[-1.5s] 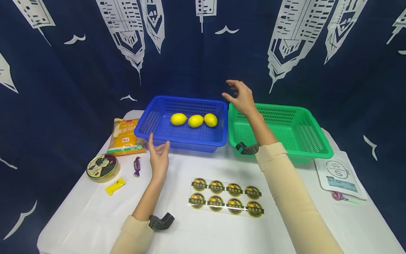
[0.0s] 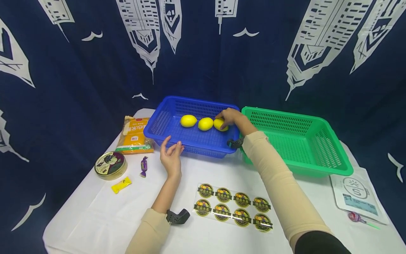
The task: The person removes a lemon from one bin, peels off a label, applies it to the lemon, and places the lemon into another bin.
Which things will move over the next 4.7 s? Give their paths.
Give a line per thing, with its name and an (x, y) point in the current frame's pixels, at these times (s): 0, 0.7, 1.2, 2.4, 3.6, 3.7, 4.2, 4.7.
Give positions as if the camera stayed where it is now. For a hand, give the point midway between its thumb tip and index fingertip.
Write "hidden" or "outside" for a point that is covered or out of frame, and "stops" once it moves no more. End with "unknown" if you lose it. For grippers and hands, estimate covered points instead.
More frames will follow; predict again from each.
yellow lemon: (221, 124) (221, 125) (219, 119) (243, 176) (239, 183) stops
left hand: (180, 140) (180, 139) (180, 139) (182, 140) (199, 163) (205, 172) (209, 188) (210, 186)
right hand: (222, 124) (221, 125) (221, 119) (244, 177) (242, 182) (242, 180) (229, 189) (220, 185)

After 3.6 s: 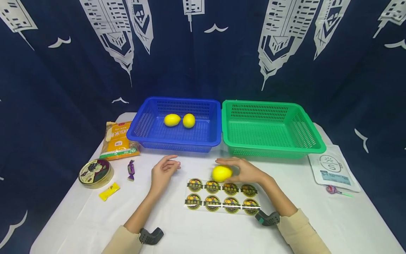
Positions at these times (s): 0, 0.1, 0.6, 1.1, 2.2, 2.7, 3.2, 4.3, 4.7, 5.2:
round black and gold sticker: (195, 185) (195, 185) (195, 185) (197, 184) (215, 184) (235, 174) (232, 176) (223, 176) stops
left hand: (183, 159) (190, 167) (195, 182) (196, 181) (194, 176) (218, 169) (225, 174) stops
right hand: (225, 172) (225, 171) (213, 180) (204, 177) (224, 181) (244, 171) (238, 171) (229, 170) stops

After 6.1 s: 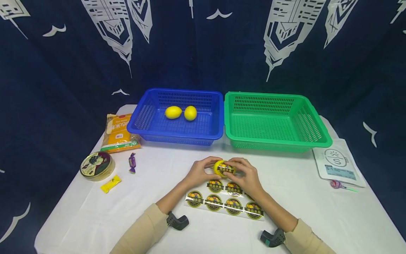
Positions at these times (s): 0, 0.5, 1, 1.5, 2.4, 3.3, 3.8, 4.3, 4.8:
right hand: (229, 169) (229, 169) (229, 170) (229, 171) (231, 171) (231, 166) (231, 166) (232, 167) (257, 152)

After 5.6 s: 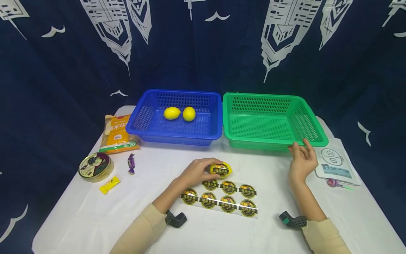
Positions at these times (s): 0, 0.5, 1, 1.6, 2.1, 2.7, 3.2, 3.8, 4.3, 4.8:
yellow lemon: (221, 169) (239, 139) (285, 99) (286, 112) (279, 125) (275, 125) stops
round black and gold sticker: (220, 170) (238, 139) (285, 97) (287, 111) (280, 122) (276, 122) stops
left hand: (226, 170) (243, 140) (289, 99) (292, 111) (286, 122) (282, 119) (230, 119) (159, 132) (162, 131) (163, 131)
right hand: (304, 141) (305, 142) (306, 142) (306, 142) (306, 143) (305, 143) (304, 142) (237, 105) (193, 96) (190, 106)

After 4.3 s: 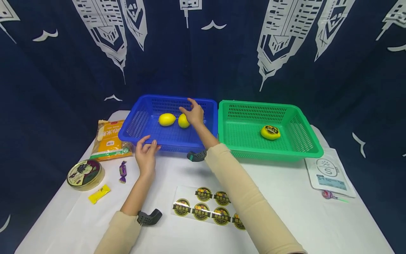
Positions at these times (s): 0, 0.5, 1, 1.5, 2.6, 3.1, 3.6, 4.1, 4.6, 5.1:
yellow lemon: (184, 121) (184, 121) (183, 121) (182, 112) (222, 179) (219, 180) (219, 177) (219, 176) stops
left hand: (157, 138) (157, 138) (157, 138) (157, 138) (157, 139) (158, 139) (193, 176) (198, 189) stops
right hand: (188, 102) (186, 112) (184, 117) (183, 108) (225, 178) (226, 179) (226, 176) (226, 174) (217, 185) (215, 189)

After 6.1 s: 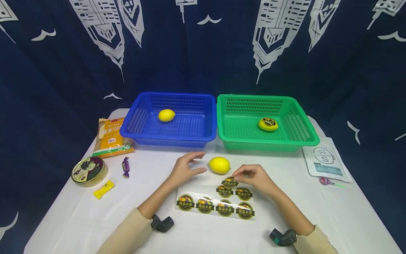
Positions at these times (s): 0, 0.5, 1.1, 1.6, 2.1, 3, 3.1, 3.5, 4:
round black and gold sticker: (230, 183) (234, 176) (223, 169) stops
left hand: (210, 162) (222, 163) (222, 167) (222, 167) (222, 167) (221, 167) (222, 167) (221, 165) (222, 163)
right hand: (239, 178) (241, 171) (230, 163) (228, 162) (227, 160) (225, 167) stops

